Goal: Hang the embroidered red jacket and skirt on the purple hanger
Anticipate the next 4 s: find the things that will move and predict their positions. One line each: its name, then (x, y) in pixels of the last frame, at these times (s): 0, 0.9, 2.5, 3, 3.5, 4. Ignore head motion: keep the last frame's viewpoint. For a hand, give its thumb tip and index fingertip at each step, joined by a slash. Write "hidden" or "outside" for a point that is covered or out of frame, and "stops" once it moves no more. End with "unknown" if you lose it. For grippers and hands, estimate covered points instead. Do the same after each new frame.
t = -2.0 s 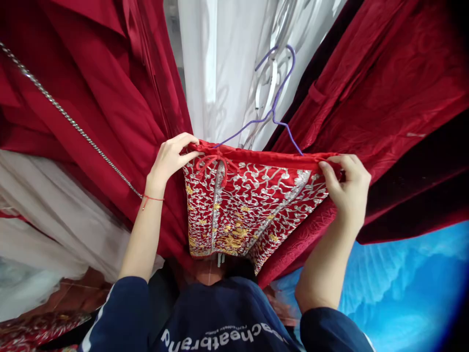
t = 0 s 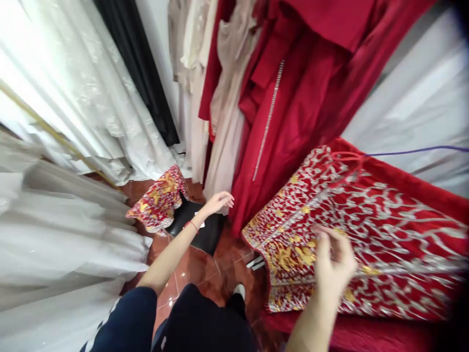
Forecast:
red and gold embroidered jacket: (158, 200) (172, 200) (169, 201) (174, 209) (209, 234) (250, 256)
left hand: (235, 197)/(233, 200) (135, 213)/(137, 214) (148, 193)/(147, 197) (142, 201)/(145, 204) (169, 202)/(172, 185) unknown
right hand: (321, 234)/(319, 227) (142, 211)/(148, 208) (143, 180)/(149, 184) (154, 178)/(155, 186) (194, 204)/(191, 202) (293, 250)/(294, 256)

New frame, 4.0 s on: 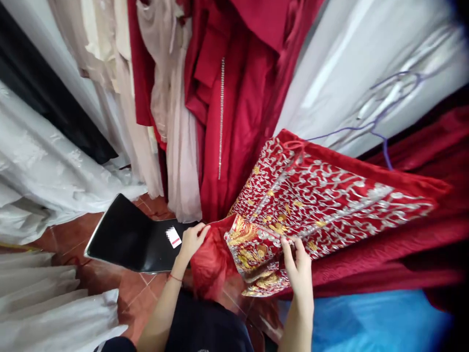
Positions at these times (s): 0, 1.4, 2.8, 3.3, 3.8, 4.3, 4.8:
red embroidered skirt: (322, 203) (302, 185) (318, 210) stops
red and gold embroidered jacket: (238, 254) (213, 178) (289, 145) (293, 145) (285, 142) (272, 156) (277, 146)
right hand: (282, 240)/(282, 244) (265, 143)/(266, 139) (369, 145)/(359, 149) (349, 153)/(345, 161) (357, 146)/(368, 154) (357, 163)/(360, 159) (365, 153)/(367, 148)

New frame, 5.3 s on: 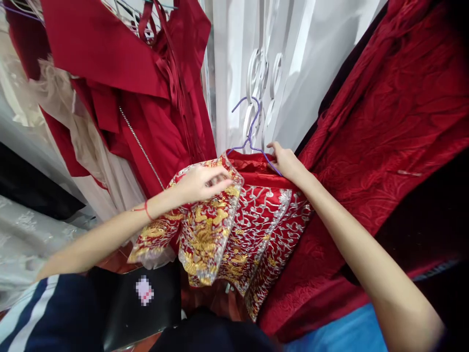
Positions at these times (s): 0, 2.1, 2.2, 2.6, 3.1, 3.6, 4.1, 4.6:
red and gold embroidered jacket: (202, 220) (183, 201) (182, 202) (189, 203) (202, 202) (205, 189) (210, 184) (218, 186)
left hand: (228, 182)/(226, 182) (200, 170)/(182, 161) (201, 170)/(183, 161) (203, 168)/(188, 165) (210, 171)/(197, 171) (275, 200)/(274, 193) (291, 184)/(268, 171) (287, 178)/(269, 170)
right hand: (271, 162)/(266, 152) (278, 179)/(287, 180) (284, 187)/(287, 189) (311, 173)/(311, 177) (321, 193)/(329, 198) (337, 175)/(339, 174) (334, 179)/(347, 185) (361, 216)/(352, 220)

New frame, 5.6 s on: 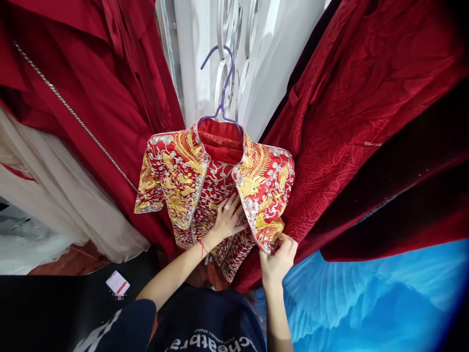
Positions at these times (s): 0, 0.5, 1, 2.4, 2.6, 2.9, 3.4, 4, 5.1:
red embroidered skirt: (214, 200) (213, 204) (213, 207) (204, 228) stops
red and gold embroidered jacket: (216, 176) (219, 182) (218, 180) (222, 180) (220, 176) (221, 183) (220, 182) (243, 167) (212, 183)
purple hanger: (221, 106) (221, 106) (221, 106) (221, 106) (221, 106) (221, 106) (223, 106) (225, 103) (227, 93)
right hand: (266, 241)/(273, 234) (290, 245)/(289, 235) (313, 238)/(315, 258) (227, 226)/(228, 232) (230, 231)/(231, 233) (300, 179)/(298, 164) (284, 200)/(294, 184) (355, 148)/(341, 152) (269, 176)/(273, 169)

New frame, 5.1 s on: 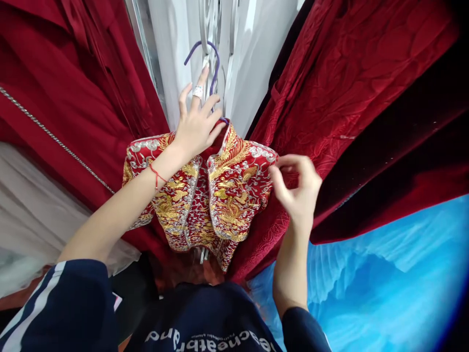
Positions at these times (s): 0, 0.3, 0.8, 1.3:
red and gold embroidered jacket: (205, 186) (206, 187) (217, 192) (212, 191)
right hand: (261, 174)/(263, 166) (264, 175)/(268, 170) (277, 191)/(288, 196) (271, 227)/(277, 226)

